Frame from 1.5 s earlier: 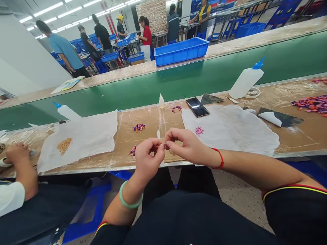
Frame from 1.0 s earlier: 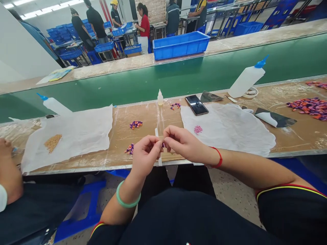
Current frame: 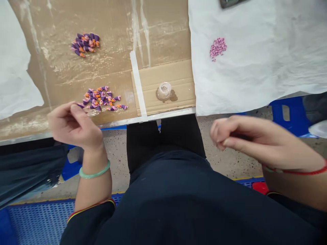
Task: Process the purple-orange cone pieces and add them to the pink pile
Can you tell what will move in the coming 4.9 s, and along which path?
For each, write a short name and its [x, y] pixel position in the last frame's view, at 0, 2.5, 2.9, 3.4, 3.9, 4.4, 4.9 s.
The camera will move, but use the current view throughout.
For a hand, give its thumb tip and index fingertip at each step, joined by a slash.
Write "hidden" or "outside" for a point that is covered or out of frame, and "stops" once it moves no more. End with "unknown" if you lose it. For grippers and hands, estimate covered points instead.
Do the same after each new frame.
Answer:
tiny pink bead: hidden [216, 65] [227, 45] hidden hidden hidden [241, 76]
left hand: [73, 106]/[75, 105] [123, 104]/[127, 102] [207, 49]/[202, 75] [227, 42]/[217, 62] [227, 67]/[214, 85] [212, 82]/[206, 99] [232, 69]/[219, 88]
right hand: [221, 138]/[222, 146] [264, 5]/[202, 51] outside/[210, 26] outside/[224, 14] [243, 72]/[241, 80] [230, 88]/[237, 100] [246, 74]/[246, 86]

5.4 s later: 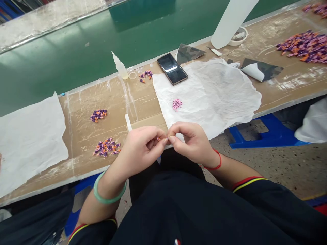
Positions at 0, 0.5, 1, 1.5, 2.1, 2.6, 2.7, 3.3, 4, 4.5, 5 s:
purple-orange cone piece: hidden [150, 146] [118, 148] [132, 154] [129, 157] [117, 160] [117, 162] [130, 176] [133, 181] [131, 168] [88, 120]
tiny pink bead: [168, 139] [159, 144] hidden hidden hidden [129, 152] [129, 157] [143, 170] hidden hidden hidden
left hand: [164, 139]/[162, 146] [153, 144]/[153, 149] [131, 149]/[130, 149] [140, 156]/[140, 156] [134, 157]/[135, 158] [122, 163]/[123, 161] [124, 164]/[124, 163] [139, 175]/[134, 174] [143, 176]/[139, 174] [140, 163]/[140, 160] [92, 126]/[97, 125]
right hand: [170, 138]/[172, 144] [162, 143]/[164, 148] [155, 136]/[157, 140] [149, 133]/[155, 134] [147, 135]/[153, 137] [125, 154]/[135, 156] [125, 158]/[134, 160] [145, 167]/[149, 175] [151, 169]/[155, 178] [155, 147]/[156, 145] [176, 116]/[176, 120]

